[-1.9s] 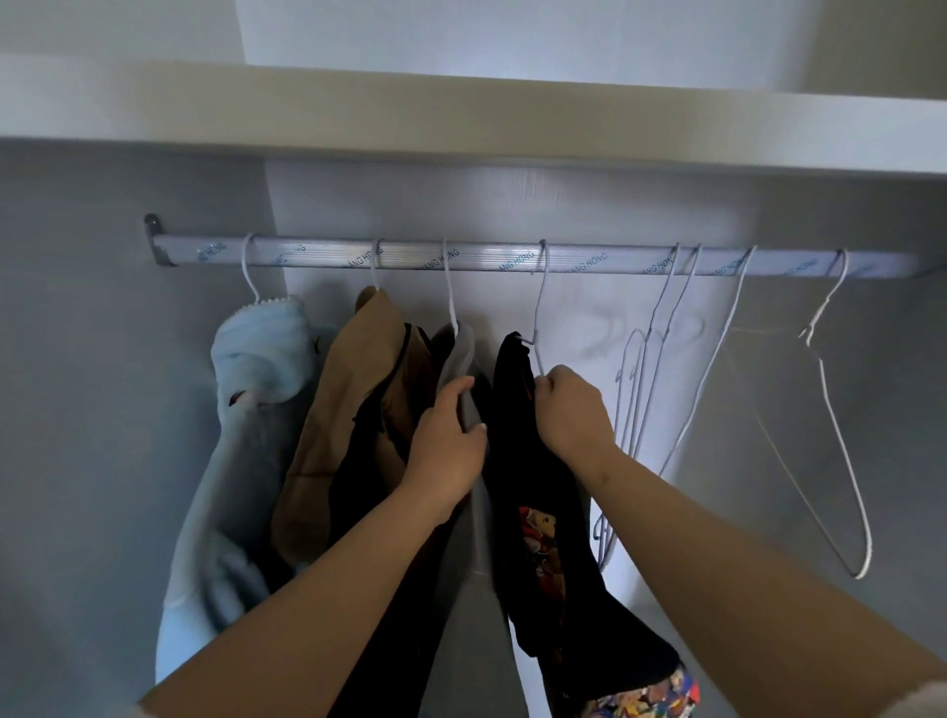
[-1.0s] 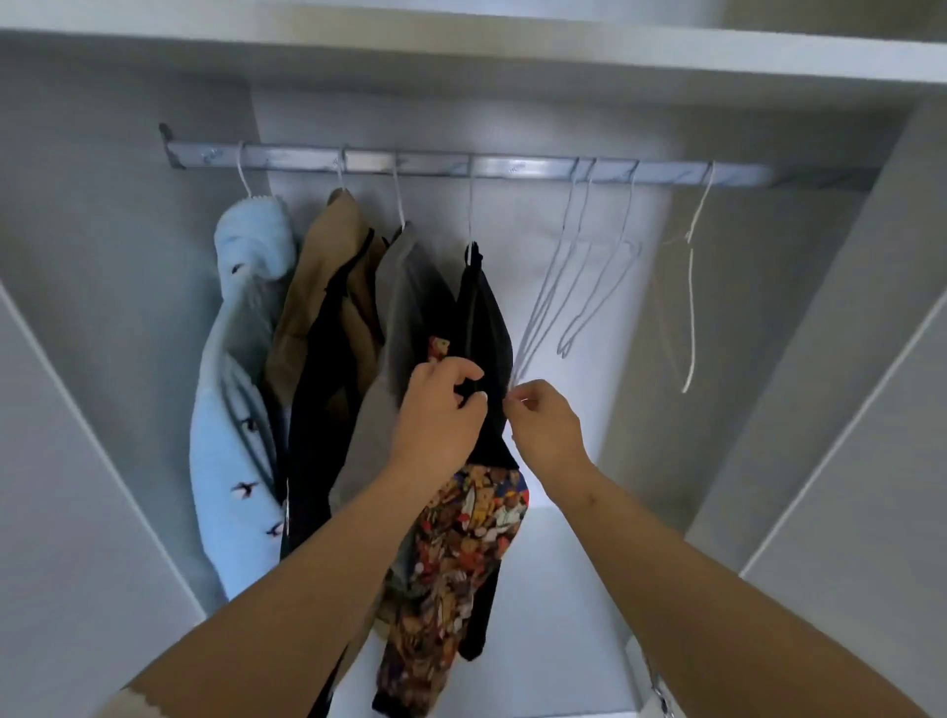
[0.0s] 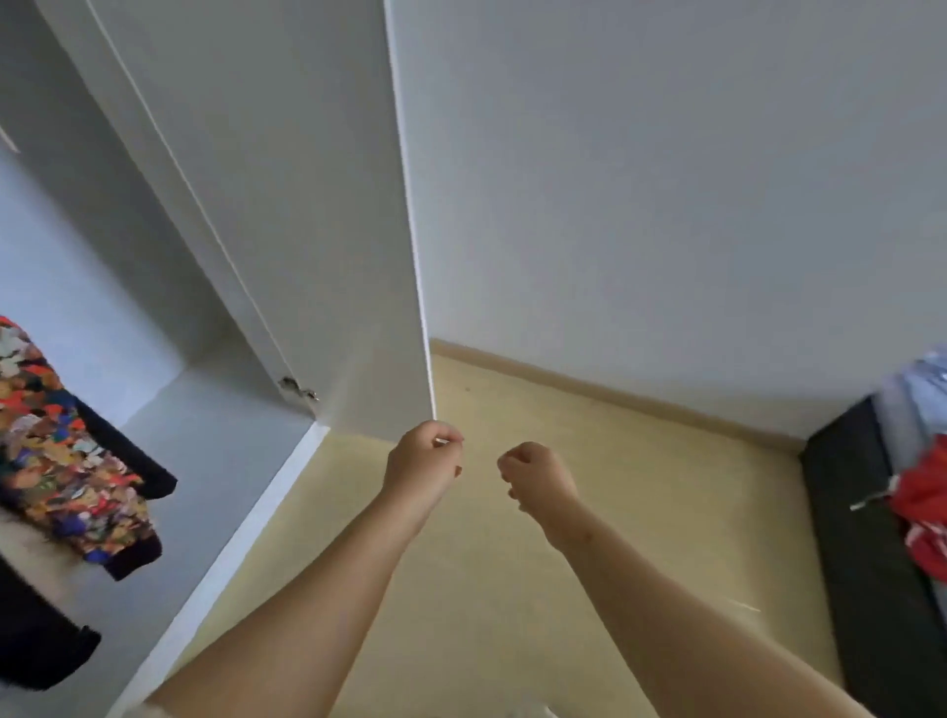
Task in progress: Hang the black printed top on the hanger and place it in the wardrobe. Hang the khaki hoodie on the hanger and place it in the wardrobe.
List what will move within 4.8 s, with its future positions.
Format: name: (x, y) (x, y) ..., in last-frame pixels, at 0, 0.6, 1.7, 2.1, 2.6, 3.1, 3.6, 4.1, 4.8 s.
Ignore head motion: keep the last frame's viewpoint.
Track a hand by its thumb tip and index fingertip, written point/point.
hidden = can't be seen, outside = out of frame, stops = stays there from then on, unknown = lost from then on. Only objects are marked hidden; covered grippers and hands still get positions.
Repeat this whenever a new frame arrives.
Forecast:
left hand: (452, 439)/(466, 438) outside outside outside outside outside outside outside outside
right hand: (503, 463)/(498, 468) outside outside outside outside outside outside outside outside

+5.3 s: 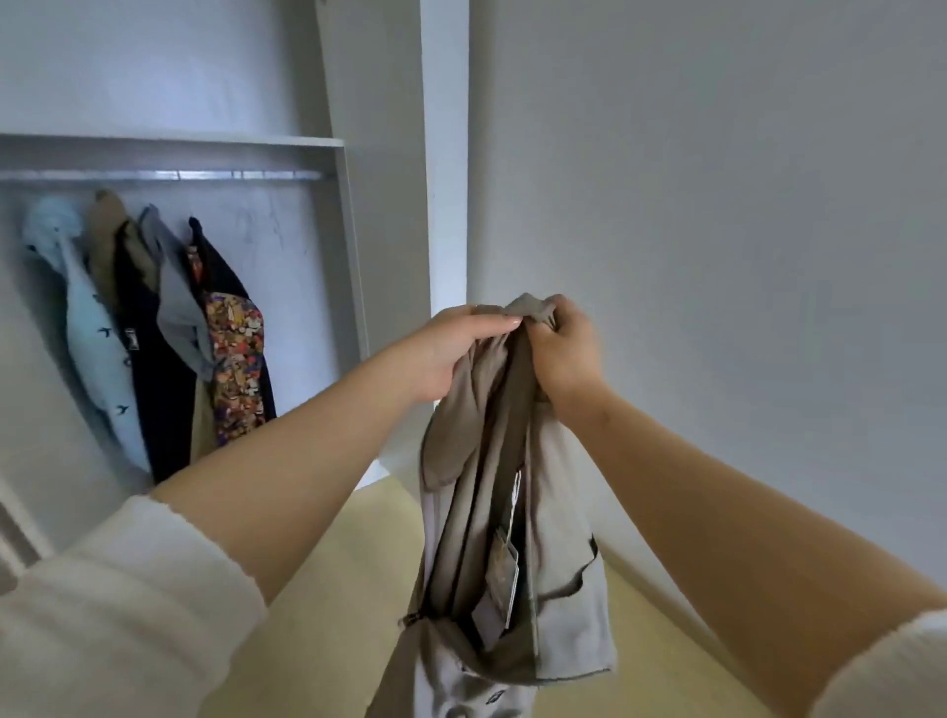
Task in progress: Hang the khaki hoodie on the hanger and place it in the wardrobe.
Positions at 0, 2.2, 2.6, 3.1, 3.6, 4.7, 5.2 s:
khaki hoodie: (503, 533) (221, 246) (204, 234) (162, 227) (155, 230) (226, 263) (249, 264)
white wire hanger: hidden (240, 217) (240, 217) (240, 217) (236, 218) (266, 248) (282, 254)
left hand: (514, 328)/(524, 325) (187, 216)/(187, 222) (179, 211)/(187, 215) (160, 211)/(168, 214) (155, 213)/(165, 215) (206, 230)/(216, 230) (228, 223)/(231, 224)
right hand: (531, 322)/(531, 328) (244, 209)/(243, 213) (225, 217)/(222, 218) (246, 233)/(238, 216) (241, 213)/(244, 217) (295, 262)/(310, 264) (298, 217)/(288, 229)

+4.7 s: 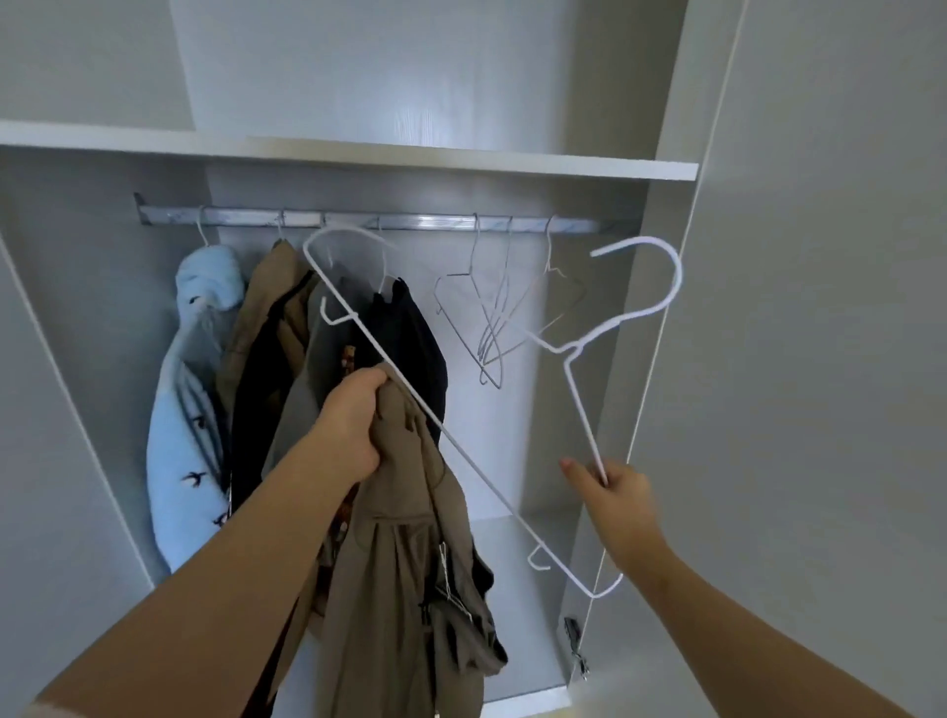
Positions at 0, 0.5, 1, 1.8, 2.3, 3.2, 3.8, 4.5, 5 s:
khaki hoodie: (407, 570) (462, 606) (352, 553) (339, 556) (386, 563) (396, 570) (338, 529) (355, 557) (421, 585)
white wire hanger: (503, 407) (547, 463) (545, 470) (437, 510) (515, 498) (504, 433) (440, 345) (337, 420) (458, 484)
left hand: (393, 370)/(412, 369) (441, 372)/(446, 369) (343, 320)/(371, 313) (373, 337)/(383, 322) (384, 355)/(387, 338) (475, 357)/(462, 363) (372, 248)/(379, 234) (270, 338)/(266, 341) (418, 420)/(417, 418)
right hand: (563, 460)/(609, 494) (621, 383)/(589, 418) (617, 404)/(626, 443) (456, 402)/(444, 379) (552, 400)/(529, 374) (512, 362)/(528, 348) (474, 530)/(470, 534) (561, 393)/(553, 418) (493, 376)/(482, 391)

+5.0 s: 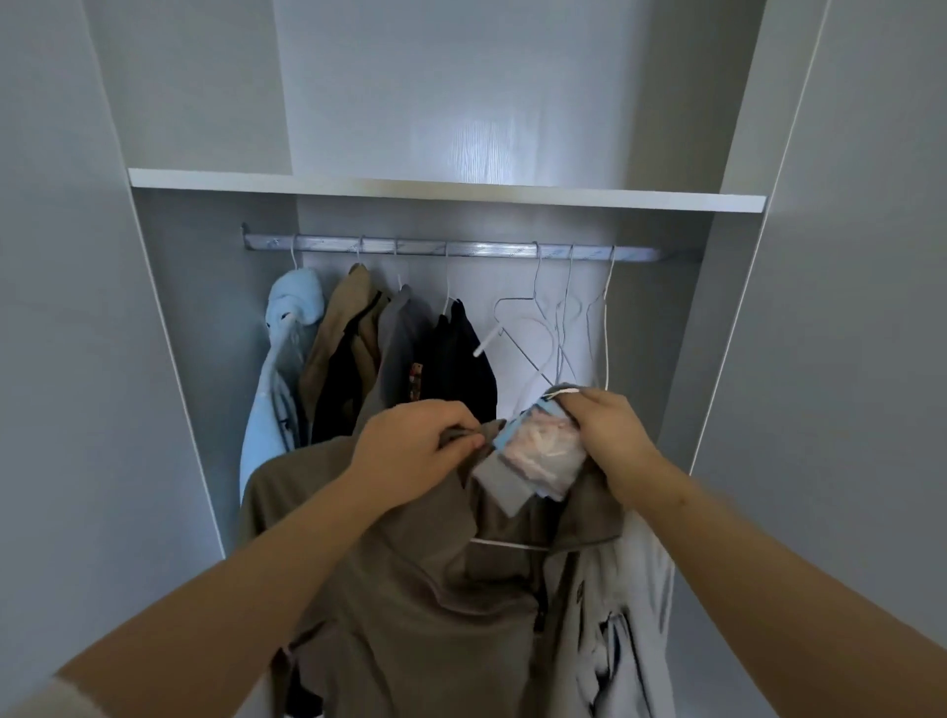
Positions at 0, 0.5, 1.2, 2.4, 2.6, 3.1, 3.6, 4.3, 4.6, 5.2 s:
black top with colorful printed sleeves: (456, 367) (456, 367) (456, 367) (456, 367) (456, 367) (456, 367) (456, 367) (456, 367) (456, 367) (420, 334)
khaki hoodie: (473, 585) (490, 560) (475, 575) (490, 573) (492, 583) (508, 603) (531, 617) (534, 548) (503, 462) (497, 383)
white wire hanger: (511, 496) (483, 419) (489, 440) (529, 456) (522, 472) (543, 492) (543, 513) (538, 405) (502, 326) (484, 270)
left hand: (478, 432)/(476, 430) (451, 370)/(454, 366) (441, 369)/(450, 336) (489, 394)/(489, 414) (497, 405)/(512, 401) (487, 404)/(461, 430) (520, 433)/(527, 434) (456, 374)/(472, 378) (441, 324)/(454, 324) (451, 310)/(454, 308)
right hand: (549, 396)/(538, 409) (581, 388)/(592, 401) (551, 412)/(541, 418) (604, 380)/(611, 380) (537, 411)/(558, 412) (542, 440)/(563, 470) (548, 457)/(558, 483) (541, 429)/(531, 435) (501, 348)/(490, 350) (484, 288)/(475, 285)

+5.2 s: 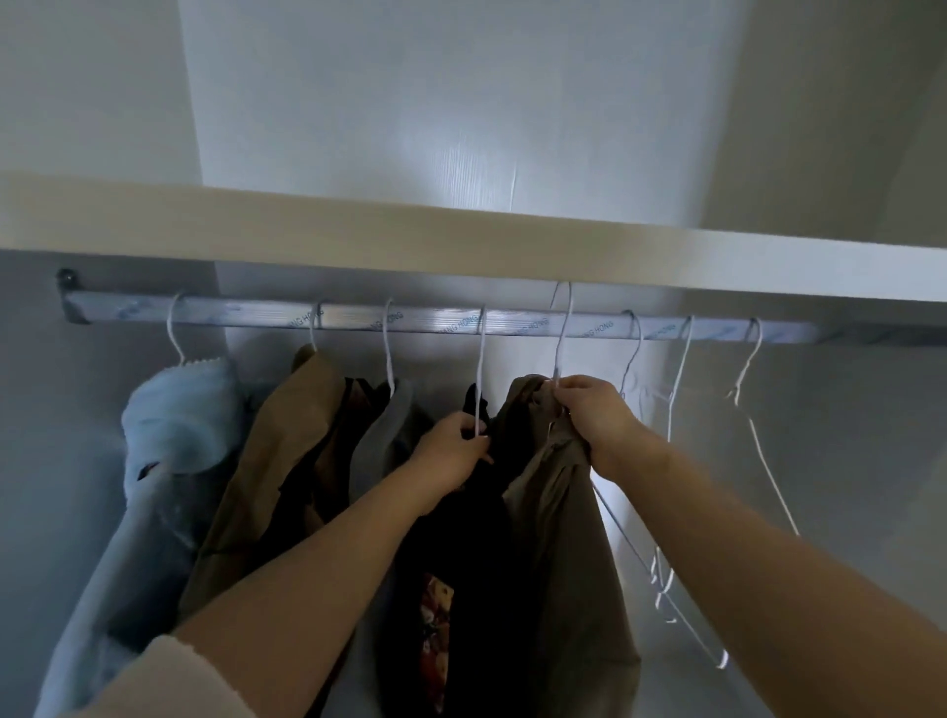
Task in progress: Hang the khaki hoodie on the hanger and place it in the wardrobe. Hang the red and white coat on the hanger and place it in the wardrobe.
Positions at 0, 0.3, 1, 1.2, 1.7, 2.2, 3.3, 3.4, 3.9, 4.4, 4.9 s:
black top with colorful printed sleeves: (466, 570) (463, 579) (482, 698) stops
khaki hoodie: (570, 563) (553, 565) (543, 621) (527, 476) stops
white wire hanger: (559, 370) (547, 389) (555, 406) stops
left hand: (485, 431)/(490, 427) (478, 432)/(487, 446) (507, 525)/(482, 507) (518, 646)/(494, 627) outside unknown
right hand: (552, 398)/(542, 398) (535, 407)/(527, 417) (579, 527)/(578, 502) (621, 652)/(614, 641) outside unknown

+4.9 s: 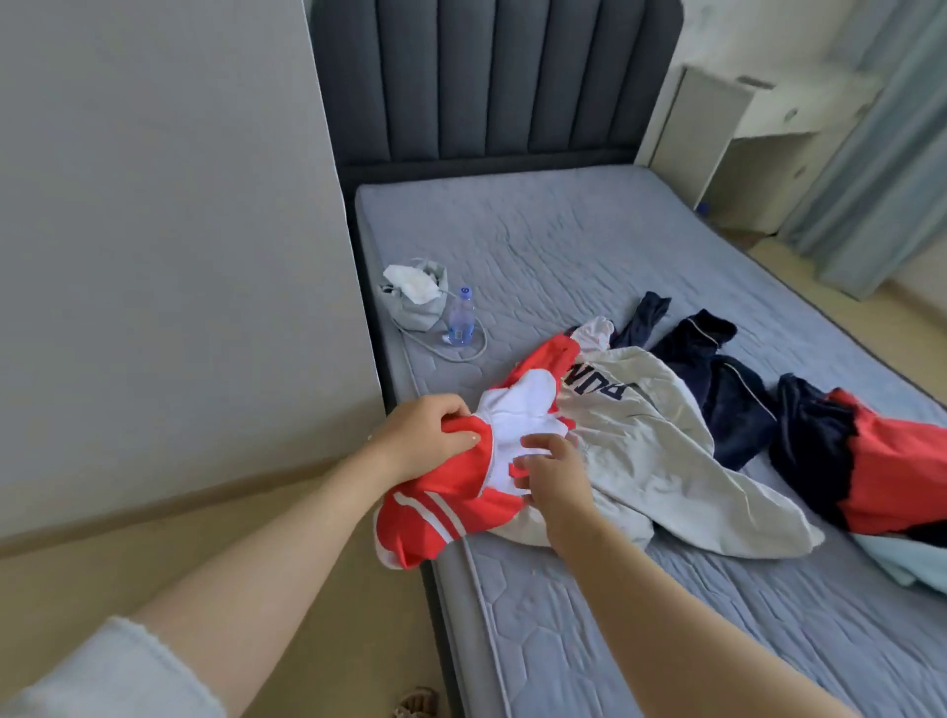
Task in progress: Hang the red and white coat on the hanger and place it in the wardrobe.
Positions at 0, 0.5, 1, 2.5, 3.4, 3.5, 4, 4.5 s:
red and white coat: (481, 452) outside hidden hidden hidden hidden hidden hidden
left hand: (476, 435)/(467, 437) (15, 417)/outside unknown
right hand: (528, 469)/(516, 444) (178, 588)/(123, 601) unknown

